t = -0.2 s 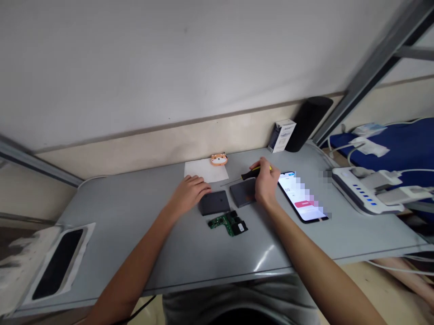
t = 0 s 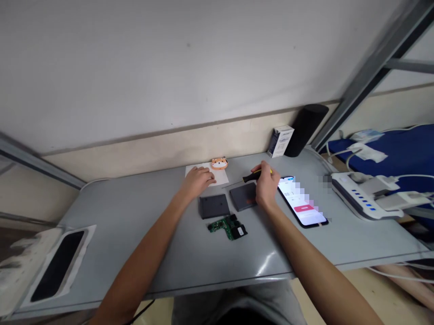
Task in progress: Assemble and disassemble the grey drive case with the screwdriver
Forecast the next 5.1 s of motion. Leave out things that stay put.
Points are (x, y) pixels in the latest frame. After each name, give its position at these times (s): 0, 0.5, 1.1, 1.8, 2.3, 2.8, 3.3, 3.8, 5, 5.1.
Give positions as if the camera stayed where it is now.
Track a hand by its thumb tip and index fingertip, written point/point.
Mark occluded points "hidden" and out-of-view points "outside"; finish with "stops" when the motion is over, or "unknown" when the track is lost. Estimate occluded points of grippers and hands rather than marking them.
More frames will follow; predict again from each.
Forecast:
black and yellow screwdriver: (250, 178) (257, 175) (252, 180) (245, 181) (235, 188) (234, 200) (237, 202) (247, 196) (250, 176) (243, 180)
dark grey case base tray: (214, 206) (214, 206) (206, 203) (205, 199) (205, 199) (207, 201) stops
left hand: (214, 180)/(212, 183) (212, 209)/(215, 196) (198, 206)/(201, 199) (222, 226)/(233, 217) (212, 222)/(229, 214) (192, 202)/(197, 205) (192, 203)/(195, 207) (189, 202)/(194, 203) (184, 198)/(182, 207) (186, 199)/(182, 208)
right hand: (262, 160)/(254, 172) (271, 159)/(261, 170) (265, 165)/(256, 175) (262, 171)/(249, 181) (247, 174)/(239, 185) (241, 184)/(236, 202) (241, 184)/(239, 203) (249, 178)/(252, 195) (274, 159)/(259, 175) (260, 166)/(248, 180)

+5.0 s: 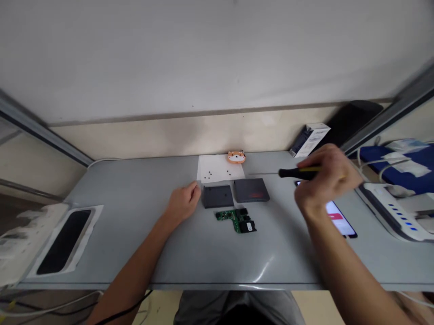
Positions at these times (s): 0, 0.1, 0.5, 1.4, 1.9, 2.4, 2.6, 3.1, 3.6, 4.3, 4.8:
black and yellow screwdriver: (288, 172) (278, 177) (262, 188) (263, 189) (340, 195) (263, 218) (254, 195) (243, 197) (242, 197) (269, 176) (281, 167)
green circuit board: (238, 219) (238, 219) (238, 219) (238, 219) (238, 219) (236, 219) (227, 191) (224, 194) (223, 194) (228, 195) (228, 198)
grey case cover with red lettering: (251, 190) (251, 190) (251, 190) (255, 190) (264, 181) (264, 181) (264, 181) (264, 181) (264, 181) (262, 188) (259, 188)
left hand: (197, 188)/(193, 196) (198, 189)/(194, 198) (207, 191)/(198, 202) (204, 189)/(202, 199) (202, 189)/(202, 197) (200, 188)/(203, 188) (200, 191)/(204, 189) (201, 192)/(205, 189) (202, 191)/(206, 188) (230, 205)/(234, 184) (229, 205)/(234, 188)
right hand: (331, 156)/(299, 173) (307, 162)/(283, 177) (275, 170)/(264, 188) (272, 170)/(266, 189) (348, 173)/(331, 196) (247, 233)/(240, 221) (237, 205)/(233, 197) (228, 202)/(226, 195) (228, 203)/(226, 195) (259, 174)/(255, 172) (311, 149)/(292, 164)

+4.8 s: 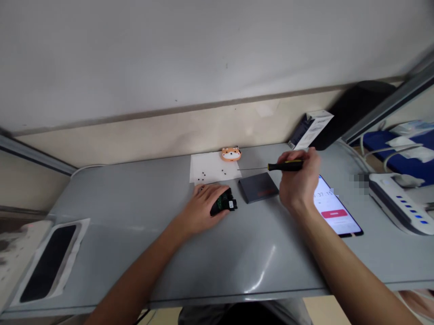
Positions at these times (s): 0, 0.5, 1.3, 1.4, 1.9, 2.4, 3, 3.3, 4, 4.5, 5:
black and yellow screwdriver: (279, 166) (262, 170) (254, 168) (255, 167) (264, 170) (260, 175) (255, 178) (255, 179) (249, 179) (246, 176) (244, 178)
left hand: (225, 209)/(230, 190) (227, 208)/(230, 190) (227, 208)/(228, 189) (227, 208)/(228, 189) (226, 206)/(227, 188) (224, 198)/(224, 190) (221, 194)/(222, 197) (220, 194)/(221, 197) (220, 197)/(221, 200) (225, 207)/(227, 190) (223, 205)/(227, 192)
right hand: (313, 145)/(291, 161) (280, 142)/(267, 164) (254, 153)/(255, 163) (257, 151)/(257, 162) (274, 144)/(270, 163) (269, 150)/(266, 168) (261, 152)/(261, 171) (259, 155)/(259, 172) (252, 162)/(255, 166) (249, 170)/(250, 160) (242, 174)/(243, 165)

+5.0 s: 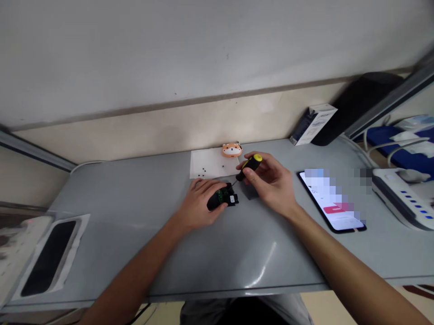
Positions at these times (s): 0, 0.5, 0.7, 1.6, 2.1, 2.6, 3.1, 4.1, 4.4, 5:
black and yellow screwdriver: (245, 172) (243, 173) (243, 174) (248, 178) (241, 168) (243, 172) (242, 172) (242, 175) (243, 172) (245, 156)
left hand: (223, 201)/(227, 187) (224, 201)/(228, 189) (224, 201)/(228, 188) (225, 200)/(226, 194) (225, 199)/(226, 195) (223, 200)/(227, 194) (224, 200)/(227, 195) (224, 201)/(226, 195) (224, 201)/(226, 195) (211, 189)/(215, 184)
right hand: (242, 168)/(244, 159) (241, 170)/(242, 160) (242, 170)/(243, 159) (232, 170)/(248, 169) (255, 145)/(235, 156) (251, 151)/(248, 162) (243, 162)/(245, 164) (248, 155)/(246, 165) (250, 151)/(239, 162) (251, 144)/(248, 150)

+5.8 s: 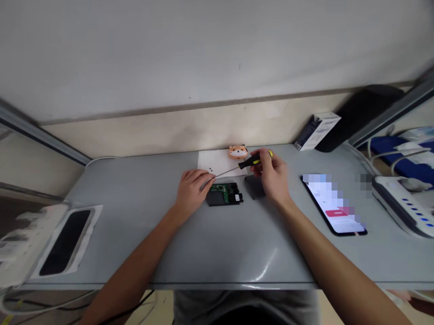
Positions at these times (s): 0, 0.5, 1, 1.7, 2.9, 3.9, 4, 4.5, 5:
black and yellow screwdriver: (246, 163) (244, 163) (240, 169) (230, 172) (224, 171) (225, 165) (226, 166) (227, 171) (228, 171)
left hand: (213, 178)/(214, 178) (214, 179)/(216, 181) (201, 184)/(211, 182) (206, 186)/(214, 187) stops
right hand: (262, 144)/(249, 156) (257, 147)/(247, 158) (247, 154)/(242, 162) (229, 161)/(229, 167) (224, 150)/(231, 157) (228, 144)/(227, 155) (221, 146)/(225, 160) (225, 149)/(228, 158) (223, 153)/(228, 160)

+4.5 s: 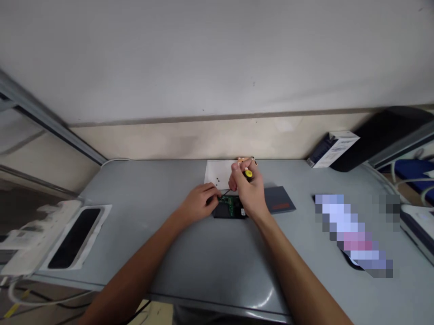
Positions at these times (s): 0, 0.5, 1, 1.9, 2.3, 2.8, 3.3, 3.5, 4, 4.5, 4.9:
black and yellow screwdriver: (235, 184) (236, 184) (279, 180) (263, 215) (274, 179) (245, 176) (244, 177) (243, 178) (249, 174) (255, 186) (255, 185)
dark grey case base tray: (227, 209) (226, 208) (226, 208) (227, 207) (221, 211) (235, 207) (234, 207) (235, 207) (236, 202) stops
grey case cover with red lettering: (278, 200) (278, 200) (278, 200) (243, 209) (241, 210) (238, 202) (236, 196) (236, 197) (237, 193) stops
left hand: (214, 195)/(221, 199) (213, 196)/(220, 199) (217, 202)/(221, 197) (225, 223)/(233, 192) (229, 225)/(234, 198) (224, 205)/(228, 202) (227, 205)/(225, 195) (227, 205)/(224, 195) (228, 202)/(224, 192) (227, 205)/(223, 193) (225, 203)/(223, 199)
right hand: (235, 163)/(237, 171) (233, 167)/(237, 173) (268, 172)/(256, 167) (251, 225)/(239, 209) (298, 154)/(269, 166) (249, 170)/(245, 174) (249, 171)/(243, 176) (250, 170)/(245, 176) (260, 166)/(251, 172) (266, 168)/(262, 179) (264, 169)/(260, 180)

